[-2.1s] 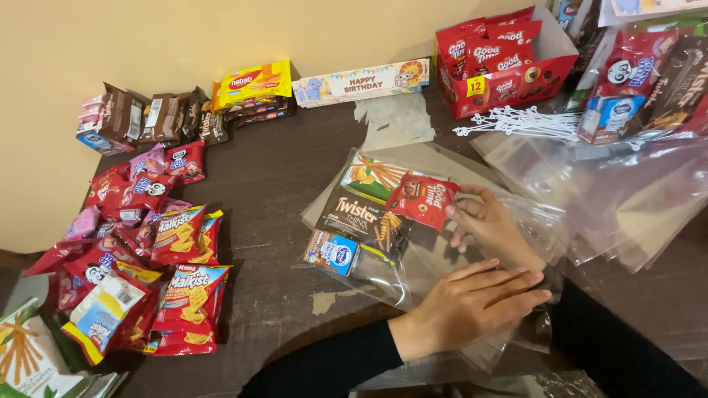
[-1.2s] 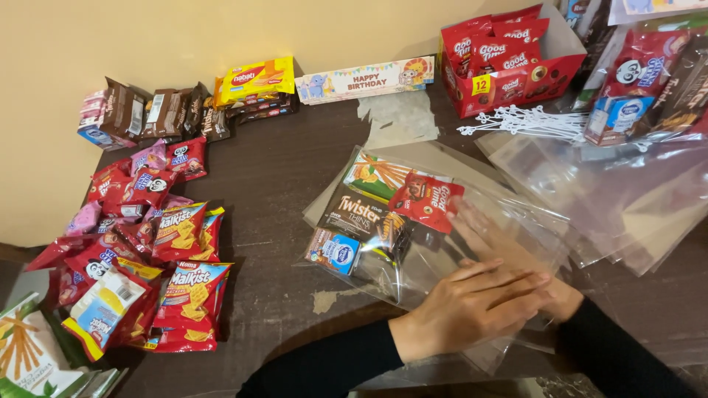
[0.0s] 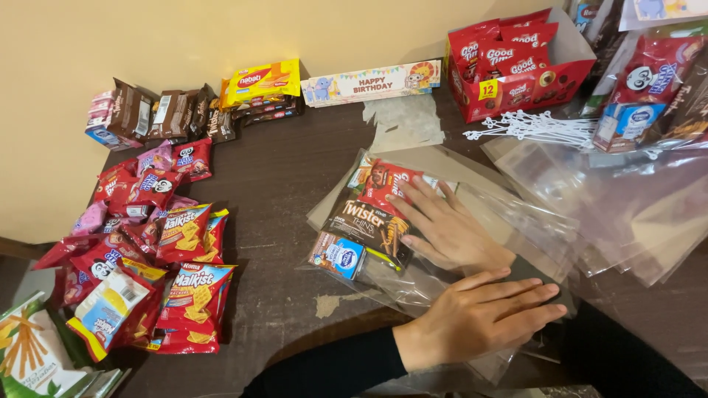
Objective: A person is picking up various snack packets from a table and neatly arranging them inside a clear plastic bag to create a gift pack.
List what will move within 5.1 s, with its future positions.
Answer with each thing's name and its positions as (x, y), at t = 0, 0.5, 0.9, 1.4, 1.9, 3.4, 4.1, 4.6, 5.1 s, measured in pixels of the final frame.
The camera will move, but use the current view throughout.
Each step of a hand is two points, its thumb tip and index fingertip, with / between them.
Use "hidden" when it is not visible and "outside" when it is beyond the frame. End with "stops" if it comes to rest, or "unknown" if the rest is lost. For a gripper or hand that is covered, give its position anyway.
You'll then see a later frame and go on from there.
red Hello Panda packet: (193, 160) (193, 160) (193, 160) (193, 160) (193, 160) (193, 160) (193, 160) (217, 133) (364, 142)
left hand: (537, 317)/(560, 309) (535, 319)/(559, 312) (537, 317)/(558, 310) (539, 321)/(560, 310) (537, 328)/(555, 313) (261, 146)/(239, 139) (238, 164)/(212, 168) (251, 146)/(220, 144) (316, 149)/(334, 147)
right hand: (404, 239)/(392, 198) (386, 232)/(377, 193) (394, 235)/(381, 193) (412, 243)/(399, 203) (428, 239)/(419, 198) (465, 251)/(456, 212) stops

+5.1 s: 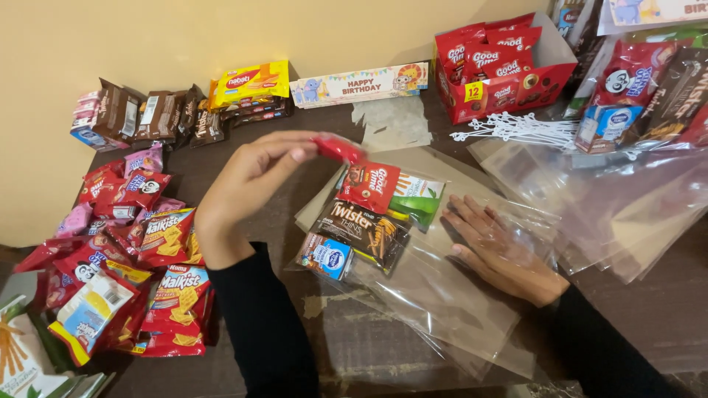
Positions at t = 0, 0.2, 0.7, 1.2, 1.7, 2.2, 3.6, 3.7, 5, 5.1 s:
red Hello Panda packet: (341, 149) (350, 185) (321, 182) (335, 159) (396, 147) (402, 173) (374, 174) (373, 173) (388, 184) (394, 189)
left hand: (304, 152)/(321, 150) (316, 168)/(320, 172) (314, 168)/(302, 153) (331, 156)/(322, 118) (375, 175)/(363, 123) (407, 218)/(393, 144) (368, 153)/(389, 151) (365, 152)/(388, 149) (398, 164)/(407, 140) (406, 167)/(415, 136)
right hand: (453, 248)/(441, 216) (454, 251)/(443, 220) (511, 287)/(482, 251) (554, 253)/(530, 219) (468, 176)/(452, 164) (475, 161)/(468, 158) (465, 178)/(458, 169) (461, 181)/(455, 171) (441, 177)/(434, 161) (441, 175)/(437, 167)

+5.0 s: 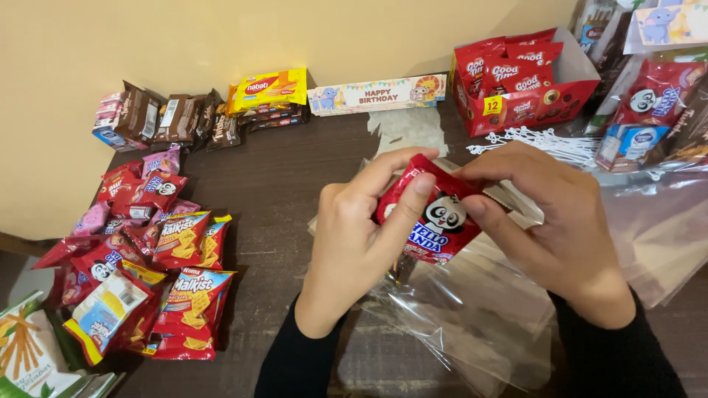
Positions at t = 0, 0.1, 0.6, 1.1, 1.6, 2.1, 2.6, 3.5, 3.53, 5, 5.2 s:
red Hello Panda packet: (431, 212) (437, 216) (446, 219) (450, 221) (477, 213) (458, 230) (459, 234) (499, 214) (499, 214) (523, 180) (543, 188)
left hand: (425, 182)/(433, 157) (434, 185)/(441, 154) (441, 186)/(452, 166) (425, 176)/(456, 167) (441, 225)/(443, 194) (446, 217)/(437, 224) (453, 217)/(444, 223) (484, 287)/(465, 266) (486, 287)/(465, 282) (440, 258)/(424, 272) (430, 256)/(427, 255)
right hand: (468, 195)/(459, 179) (467, 193)/(462, 184) (473, 182)/(466, 191) (475, 183)/(465, 190) (507, 178)/(495, 182) (461, 207)/(452, 196) (464, 189)/(462, 195) (553, 138)/(547, 137) (553, 137)/(548, 137) (604, 113)/(592, 115) (615, 135)/(603, 130)

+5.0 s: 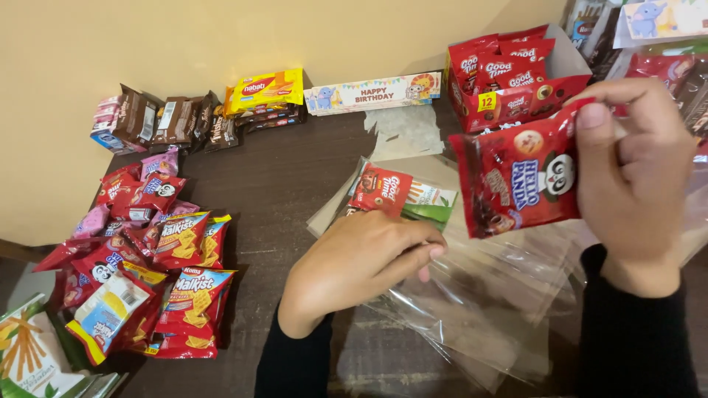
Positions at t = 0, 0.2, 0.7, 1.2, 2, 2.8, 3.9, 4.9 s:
red Hello Panda packet: (520, 172) (540, 181) (637, 270) (589, 310) (582, 298) (532, 275) (458, 229) (429, 213)
clear plastic gift bag: (459, 265) (459, 265) (459, 265) (445, 257) (444, 255) (443, 255) (441, 253) (436, 250)
left hand: (440, 250)/(424, 265) (430, 248)/(428, 249) (487, 274)/(492, 255) (484, 273)/(497, 276) (470, 254)/(504, 250) (507, 278)/(516, 274) (497, 266)/(532, 257) (496, 273)/(508, 276)
right hand: (596, 104)/(586, 107) (608, 126)/(597, 122) outside/(697, 249) (640, 295)/(623, 288) (635, 294)/(620, 283) (554, 281)/(534, 265) (506, 262)/(516, 230) (486, 247)/(481, 224)

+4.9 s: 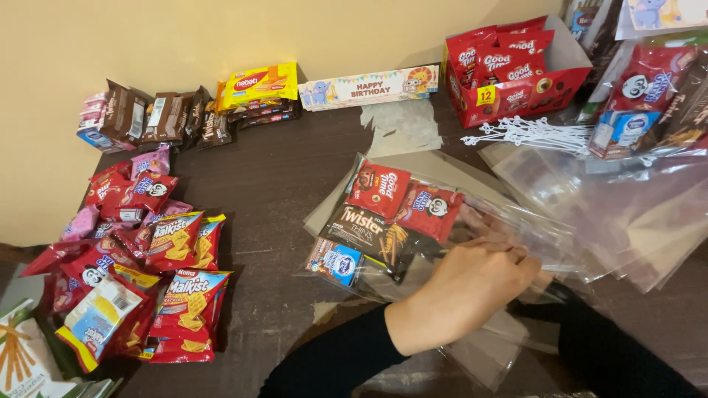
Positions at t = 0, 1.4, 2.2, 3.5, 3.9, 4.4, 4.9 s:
left hand: (498, 272)/(511, 275) (388, 205)/(400, 171) (338, 188)/(338, 162) (368, 204)/(372, 184) stops
right hand: (485, 243)/(480, 220) (476, 253)/(472, 205) (456, 246)/(451, 217) (430, 244)/(417, 214) (429, 242)/(415, 214) stops

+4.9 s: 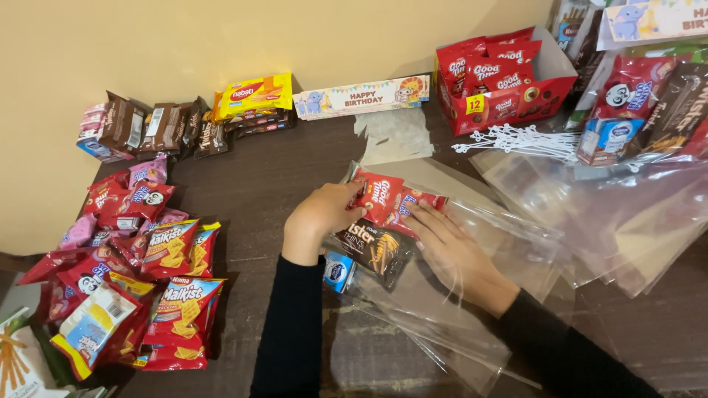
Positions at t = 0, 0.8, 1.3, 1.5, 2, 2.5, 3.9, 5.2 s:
left hand: (363, 214)/(364, 188) (364, 215)/(364, 187) (364, 216)/(364, 188) (363, 216)/(363, 188) (368, 217)/(365, 178) (368, 218)/(369, 183) (368, 217)/(368, 184) (303, 225)/(320, 210)
right hand: (419, 245)/(402, 218) (414, 257)/(399, 218) (415, 279)/(395, 245) (415, 276)/(396, 242) (423, 267)/(408, 230) (423, 263)/(415, 231) (430, 257)/(427, 211) (411, 298)/(387, 264)

